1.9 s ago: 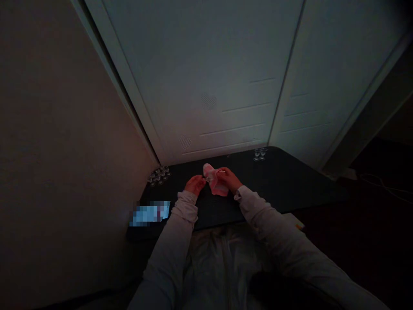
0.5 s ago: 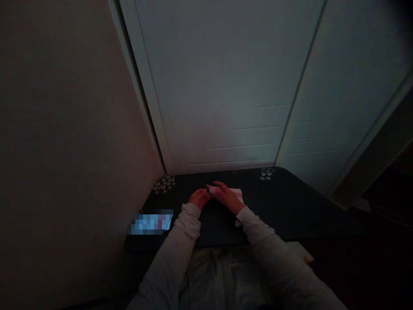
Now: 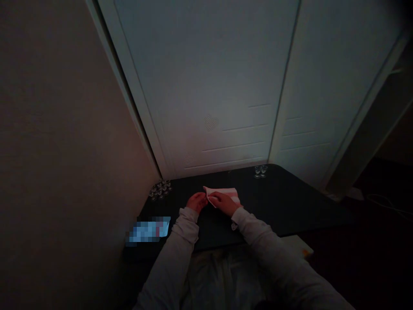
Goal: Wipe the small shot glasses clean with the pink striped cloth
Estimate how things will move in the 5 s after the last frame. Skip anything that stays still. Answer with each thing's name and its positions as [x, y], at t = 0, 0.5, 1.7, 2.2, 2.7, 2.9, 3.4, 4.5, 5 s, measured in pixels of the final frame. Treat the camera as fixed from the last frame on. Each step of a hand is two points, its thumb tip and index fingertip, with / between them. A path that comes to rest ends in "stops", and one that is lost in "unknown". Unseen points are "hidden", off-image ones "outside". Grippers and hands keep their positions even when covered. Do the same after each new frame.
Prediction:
right hand: [211, 199]/[209, 199] [213, 195]/[213, 201] [218, 191]/[217, 198] [215, 197]/[212, 195] [214, 203]/[211, 201] [214, 202]/[212, 201] [215, 200]/[214, 201] [217, 194]/[213, 194] [214, 199]/[211, 195]

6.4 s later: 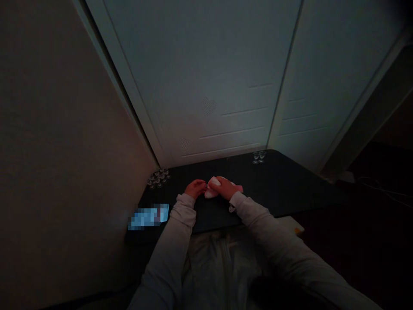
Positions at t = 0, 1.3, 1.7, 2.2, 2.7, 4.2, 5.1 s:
left hand: [206, 185]/[204, 182] [204, 180]/[204, 184] [205, 183]/[204, 184] [205, 183]/[203, 183] [205, 182]/[203, 182] [199, 178]/[201, 185] [200, 178]/[200, 186]
right hand: [211, 184]/[212, 185] [212, 183]/[214, 184] [215, 179]/[213, 184] [215, 179]/[214, 182] [216, 177]/[213, 181] [212, 187]/[212, 188] [210, 190]/[210, 188]

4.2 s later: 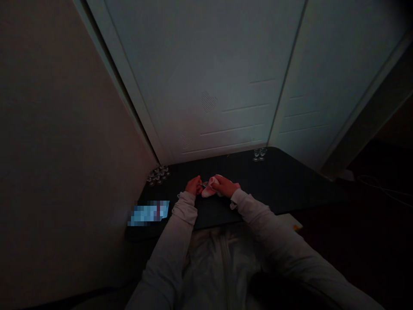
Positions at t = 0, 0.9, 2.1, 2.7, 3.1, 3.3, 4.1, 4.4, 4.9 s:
left hand: [199, 175]/[201, 183] [200, 175]/[200, 183] [199, 175]/[202, 182] [201, 176]/[205, 181] [201, 177]/[205, 177] [201, 177]/[204, 175] [201, 177]/[202, 179] [202, 179]/[203, 177] [198, 177]/[200, 174]

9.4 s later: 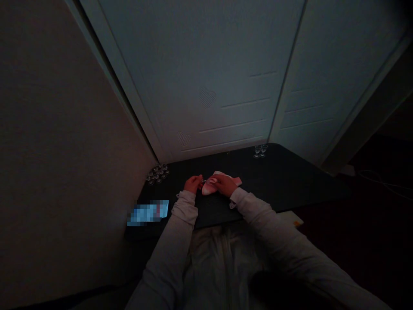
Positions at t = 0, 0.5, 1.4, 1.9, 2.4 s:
pink striped cloth: [216, 183] [215, 183] [216, 184] [216, 184] [216, 168]
small clear stemmed shot glass: [206, 182] [207, 181] [207, 181] [207, 181] [209, 165]
left hand: [202, 176]/[202, 179] [202, 176]/[203, 179] [202, 177]/[203, 177] [202, 175]/[203, 177] [204, 161]/[205, 162]
right hand: [214, 182]/[209, 181] [214, 181]/[210, 181] [214, 182]/[211, 182] [212, 180]/[212, 182] [213, 165]/[214, 167]

